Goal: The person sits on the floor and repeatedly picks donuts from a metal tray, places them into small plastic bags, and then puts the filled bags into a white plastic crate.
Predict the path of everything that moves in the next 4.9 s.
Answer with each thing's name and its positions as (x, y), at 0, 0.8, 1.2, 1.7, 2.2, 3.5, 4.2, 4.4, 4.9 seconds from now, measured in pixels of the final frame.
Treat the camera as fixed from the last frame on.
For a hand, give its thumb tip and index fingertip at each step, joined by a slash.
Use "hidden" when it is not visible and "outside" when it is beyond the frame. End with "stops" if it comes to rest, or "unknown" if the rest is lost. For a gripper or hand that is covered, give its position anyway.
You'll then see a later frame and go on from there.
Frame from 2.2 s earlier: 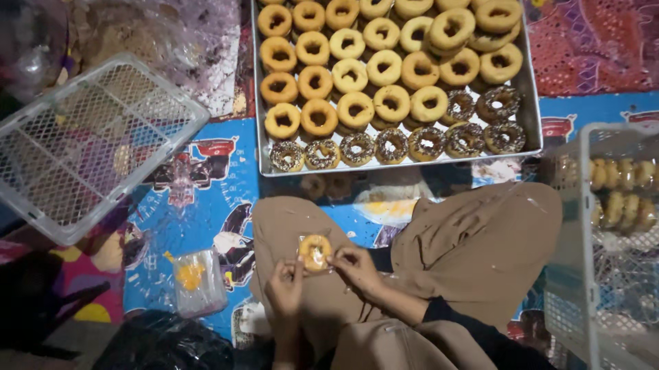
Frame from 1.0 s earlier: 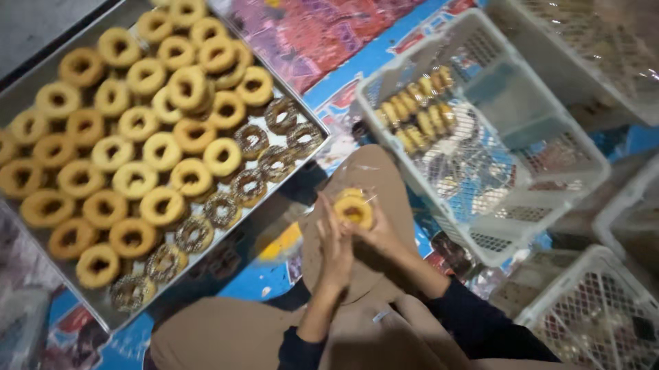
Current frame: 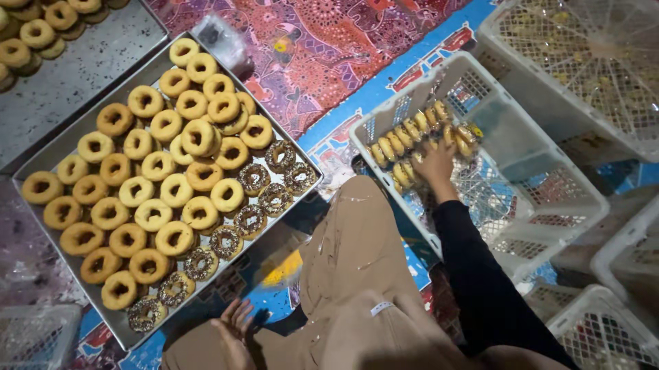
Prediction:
bagged donut: (460, 139) (461, 133) (457, 122) (456, 131) (456, 131) hidden hidden hidden hidden
yellow donut with chocolate topping: (227, 194) (227, 194) (227, 194) (227, 194) (227, 194) (227, 194) (232, 197) (219, 234) (195, 329)
clear bag with yellow logo: hidden hidden hidden hidden hidden (259, 296) (134, 343) (146, 329) (171, 353)
left hand: (216, 324)/(239, 303) (232, 317)/(259, 300) (234, 317)/(263, 300) (238, 318)/(262, 303) (238, 328)/(260, 312) (255, 289)/(252, 285) (103, 366)/(118, 341) (118, 344)/(129, 322) (179, 353)/(150, 342)
right hand: (414, 160)/(424, 145) (448, 157)/(478, 134) (444, 118)/(481, 108) (482, 130)/(495, 124) (457, 133)/(477, 115) (278, 279)/(267, 274) (222, 213)/(201, 202) (203, 271)/(191, 226) (188, 369)/(162, 338)

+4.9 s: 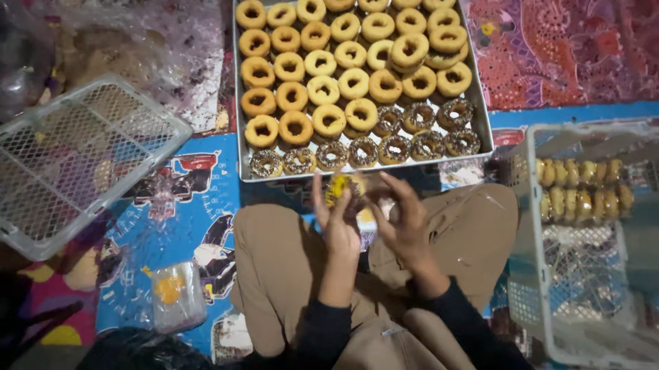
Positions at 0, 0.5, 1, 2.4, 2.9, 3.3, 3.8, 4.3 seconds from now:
yellow donut with chocolate topping: (345, 191) (384, 228) (330, 264) hidden hidden hidden hidden hidden
yellow donut with chocolate topping: (360, 114) (360, 114) (360, 114) (360, 114) (366, 182) (334, 187) (338, 180) (375, 200)
clear bag with yellow logo: (343, 189) (387, 231) (328, 259) hidden hidden hidden hidden hidden
clear bag with yellow logo: hidden hidden hidden (303, 191) (308, 170) (311, 169) (337, 178) (387, 197)
left hand: (333, 197)/(307, 178) (378, 256)/(373, 249) (314, 209)/(319, 210) (279, 189)/(283, 183) (291, 173)/(296, 165) (298, 168)/(287, 138) (307, 186)/(314, 167) (385, 232)/(375, 226)
right hand: (365, 205)/(382, 164) (403, 256)/(394, 241) (420, 240)/(411, 237) (339, 166)/(338, 163) (364, 191)/(407, 151) (339, 200)/(366, 145) (357, 181)/(379, 144) (399, 235)/(394, 216)

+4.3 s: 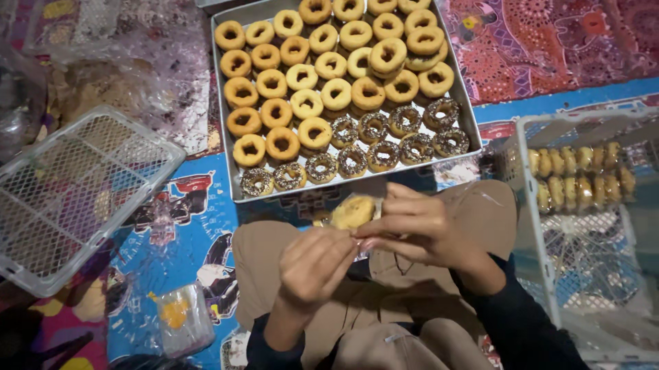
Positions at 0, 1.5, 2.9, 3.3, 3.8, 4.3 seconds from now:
yellow donut with chocolate topping: (352, 213) hidden hidden hidden (322, 217) (322, 217)
yellow donut with chocolate topping: (314, 134) (314, 134) (297, 188) (350, 237) (303, 265) (298, 261)
clear bag with yellow logo: (352, 215) hidden hidden hidden (322, 217) (322, 217)
clear bag with yellow logo: hidden (350, 215) (288, 190) (347, 238) (304, 267) (299, 264)
left hand: (360, 246)/(349, 242) (341, 209)/(319, 201) (296, 187)/(299, 167) (341, 238)/(330, 232) (278, 238)/(281, 233) (283, 266)/(280, 276)
right hand: (375, 248)/(367, 229) (365, 216)/(362, 205) (313, 218)/(331, 164) (372, 229)/(359, 178) (409, 227)/(395, 195) (312, 259)/(316, 268)

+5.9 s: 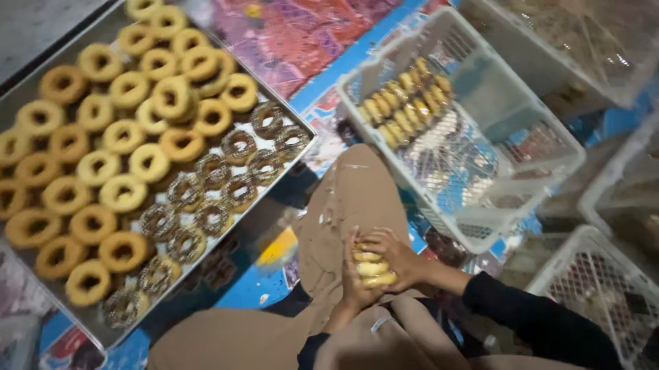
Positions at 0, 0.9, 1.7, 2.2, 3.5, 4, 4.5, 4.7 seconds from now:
yellow donut with chocolate topping: (371, 267) (407, 150) hidden hidden hidden hidden hidden hidden
yellow donut with chocolate topping: (377, 279) (414, 149) hidden hidden hidden hidden hidden hidden
golden donut with chocolate topping: (123, 252) (123, 252) (123, 252) (123, 252) (182, 313) (277, 344) (237, 357) outside
clear bag with yellow logo: (371, 267) (407, 150) hidden hidden hidden hidden hidden hidden
clear bag with yellow logo: (377, 279) (414, 149) hidden hidden hidden hidden hidden hidden
clear bag with yellow logo: hidden hidden hidden (267, 258) (151, 343) (261, 369) outside outside
left hand: (394, 277)/(349, 227) (224, 302)/(230, 275) (219, 325)/(224, 306) (237, 312)/(234, 301) (134, 348)/(128, 311) (218, 327)/(214, 300) outside outside/(177, 365)
right hand: (375, 289)/(360, 246) (396, 156)/(411, 136) (355, 194)/(347, 179) (255, 241)/(249, 235) (205, 332)/(184, 290) (243, 345)/(199, 336) (275, 318)/(256, 316) (319, 230)/(304, 211)

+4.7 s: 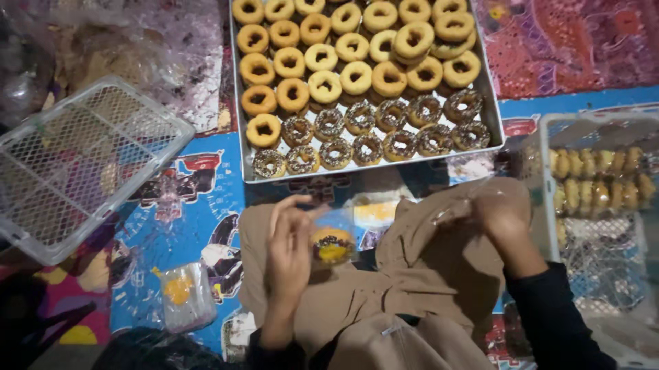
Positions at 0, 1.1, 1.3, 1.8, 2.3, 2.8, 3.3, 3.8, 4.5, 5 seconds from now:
golden donut with chocolate topping: (332, 244) (323, 202) stops
golden donut with chocolate topping: (264, 131) (264, 131) (264, 131) (269, 122) (303, 188) (393, 249) (380, 211) (328, 242) (324, 212) (297, 220)
clear bag with yellow logo: (332, 239) (323, 200) stops
clear bag with yellow logo: hidden (372, 190) (364, 189) (220, 203) (294, 184) (396, 247) (386, 212) (329, 238) (320, 210) (297, 221)
left hand: (318, 216)/(318, 211) (375, 198)/(380, 198) (364, 228)/(332, 198) (198, 209)/(211, 198) (284, 190)/(280, 164) (362, 214)/(357, 212) (379, 230)/(369, 224) (314, 226)/(318, 223) (312, 238)/(309, 234) (282, 227)/(280, 231)
right hand: (441, 210)/(438, 187) (386, 209)/(380, 201) (360, 230)/(365, 202) (270, 130)/(258, 118) (334, 210)/(329, 158) (396, 206)/(388, 165) (391, 242)/(382, 224) (421, 196)/(413, 182) (409, 212)/(378, 189) (318, 225)/(316, 232)

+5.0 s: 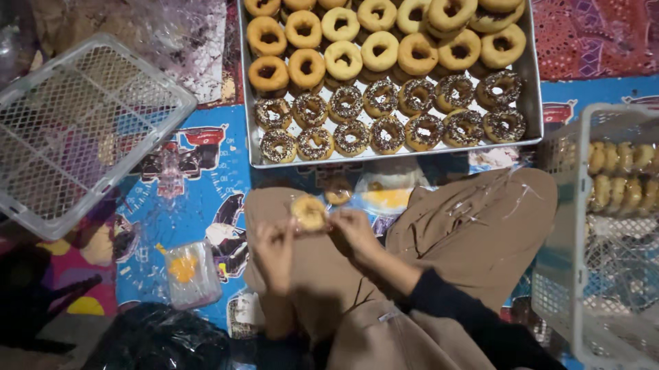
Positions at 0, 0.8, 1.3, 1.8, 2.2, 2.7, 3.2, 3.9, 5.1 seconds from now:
golden donut with chocolate topping: (308, 214) (335, 194) (335, 194) (335, 194) (335, 194) (335, 194) (339, 196) (344, 199) hidden
chocolate sprinkle donut: (380, 98) (380, 98) (377, 102) (367, 189) (361, 197) (419, 229) (341, 243) (344, 195) hidden
clear bag with yellow logo: (308, 216) (335, 194) (335, 194) (335, 194) (335, 194) (335, 194) (339, 196) (344, 199) hidden
clear bag with yellow logo: hidden (390, 184) (296, 170) (322, 158) (357, 195) (418, 235) (342, 240) (344, 195) hidden
left hand: (292, 220)/(289, 223) (393, 193)/(398, 197) (268, 164)/(276, 152) (292, 154)/(306, 135) (336, 187)/(304, 167) (407, 264)/(403, 260) (320, 194)/(320, 194) (336, 198)/(331, 192) (322, 224)/(328, 217)
right hand: (328, 218)/(326, 224) (402, 209)/(393, 199) (372, 117)/(395, 81) (366, 199)/(422, 122) (373, 204)/(391, 149) (420, 273)/(420, 262) (392, 228)/(380, 179) (336, 190)/(357, 190) (444, 196)/(443, 187)

